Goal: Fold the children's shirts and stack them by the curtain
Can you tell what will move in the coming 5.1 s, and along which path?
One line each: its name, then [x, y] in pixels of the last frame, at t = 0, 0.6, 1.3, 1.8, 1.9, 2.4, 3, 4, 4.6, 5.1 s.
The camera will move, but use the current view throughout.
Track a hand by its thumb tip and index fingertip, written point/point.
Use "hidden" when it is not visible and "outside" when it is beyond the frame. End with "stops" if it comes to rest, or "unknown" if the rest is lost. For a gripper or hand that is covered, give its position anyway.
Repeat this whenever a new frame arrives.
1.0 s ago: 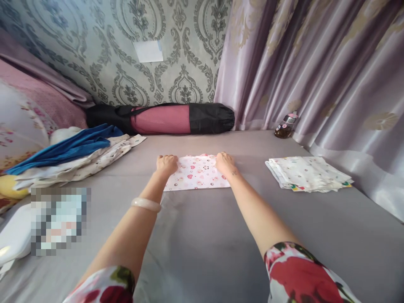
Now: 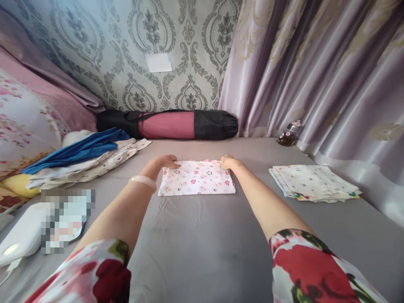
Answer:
pink and white patterned child's shirt: [198, 177] [198, 169] [203, 170] [201, 184] stops
left hand: [178, 167]/[177, 166] [171, 156]/[173, 154] [168, 167]/[176, 165] [163, 193]/[174, 191] [161, 196]/[174, 192] [194, 178]/[194, 175] [202, 182]/[200, 172] [199, 180]/[195, 172] [189, 177]/[183, 170] [182, 175]/[176, 169]
right hand: [221, 169]/[219, 161] [227, 156]/[225, 153] [239, 172]/[231, 169] [239, 194]/[229, 193] [241, 196]/[229, 195] [215, 179]/[210, 172] [206, 182]/[203, 171] [210, 178]/[210, 170] [218, 175]/[220, 169] [223, 172]/[226, 166]

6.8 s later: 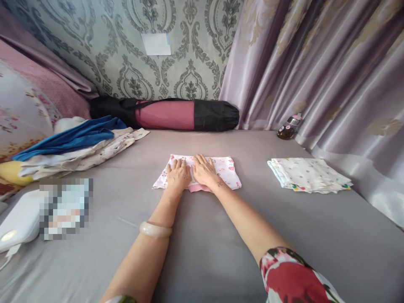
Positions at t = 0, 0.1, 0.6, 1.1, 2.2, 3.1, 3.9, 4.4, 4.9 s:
left hand: [188, 167]/[188, 163] [188, 167]/[187, 162] [177, 165]/[181, 159] [160, 163]/[161, 157] [152, 163]/[151, 160] [171, 160]/[175, 155] [194, 169]/[196, 165] [195, 169]/[194, 163] [190, 167]/[190, 161]
right hand: [194, 166]/[194, 158] [192, 166]/[193, 158] [190, 166]/[191, 158] [181, 165]/[184, 158] [166, 166]/[170, 158] [186, 168]/[186, 159] [199, 169]/[199, 161] [206, 167]/[205, 160] [211, 166]/[212, 159]

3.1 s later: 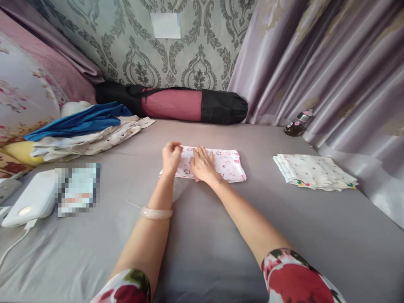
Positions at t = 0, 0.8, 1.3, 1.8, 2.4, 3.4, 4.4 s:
pink and white patterned child's shirt: [207, 164] [207, 164] [207, 164] [207, 164] [207, 164] [210, 166] [223, 165]
left hand: [178, 149]/[181, 145] [200, 160]/[202, 156] [201, 160]/[199, 154] [196, 158]/[195, 152] [191, 156]/[188, 152] [177, 158]/[171, 160] [191, 152]/[184, 152]
right hand: [192, 158]/[193, 149] [205, 160]/[205, 153] [212, 159]/[210, 152] [217, 157]/[218, 151] [221, 157]/[224, 152] [233, 163]/[237, 164] [241, 155]/[252, 155]

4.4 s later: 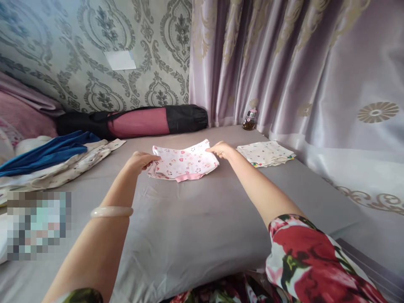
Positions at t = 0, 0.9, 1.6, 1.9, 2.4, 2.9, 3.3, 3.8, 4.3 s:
pink and white patterned child's shirt: [183, 162] [245, 150] [257, 148] [256, 149] [253, 152] stops
left hand: [161, 160]/[154, 161] [230, 149]/[227, 150] [244, 151]/[239, 153] [240, 154]/[237, 156] [241, 156]/[240, 153] [245, 160]/[245, 155] [244, 160]/[244, 155] [244, 160]/[243, 155] [223, 166]/[222, 160]
right hand: [204, 153]/[212, 150] [268, 141]/[273, 136] [282, 135]/[285, 132] [280, 138]/[283, 135] [278, 144]/[277, 141] [268, 145]/[265, 146] [267, 145]/[266, 145] [250, 148]/[252, 144] [250, 147]/[252, 144]

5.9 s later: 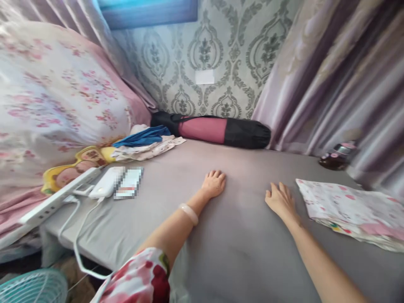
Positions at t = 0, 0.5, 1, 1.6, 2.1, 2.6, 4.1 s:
blue Pepsi T-shirt: [143, 137] [143, 137] [143, 137] [147, 136] [149, 133] [166, 135] [224, 168]
left hand: [225, 181]/[226, 176] [215, 178]/[219, 177] [160, 153]/[164, 152] [126, 148]/[125, 145] [133, 136]/[135, 133] [160, 126]/[163, 126] [226, 157]/[224, 155]
right hand: [269, 191]/[271, 185] [228, 187]/[229, 182] unknown

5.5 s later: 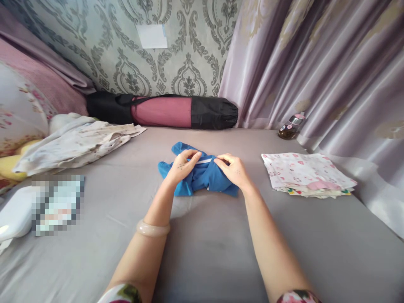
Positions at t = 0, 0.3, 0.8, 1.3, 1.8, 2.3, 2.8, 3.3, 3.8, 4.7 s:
blue Pepsi T-shirt: [202, 174] [209, 169] [211, 166] [210, 166] [207, 169] [203, 172] [193, 176] [187, 186] [188, 152] [194, 132]
left hand: [203, 154]/[200, 160] [208, 167]/[200, 174] [199, 174]/[198, 169] [188, 158]/[190, 156] [194, 155]/[193, 151] [183, 155]/[180, 156] [135, 150]/[141, 146] [125, 108]/[128, 110] [136, 73]/[141, 74] [133, 55]/[141, 58]
right hand: [216, 160]/[213, 160] [230, 154]/[229, 157] [237, 149]/[235, 154] [237, 151]/[236, 157] [232, 154]/[231, 160] [228, 164]/[226, 166] [233, 161]/[225, 156] [252, 113]/[256, 111] [250, 84]/[242, 95] [255, 70]/[246, 82]

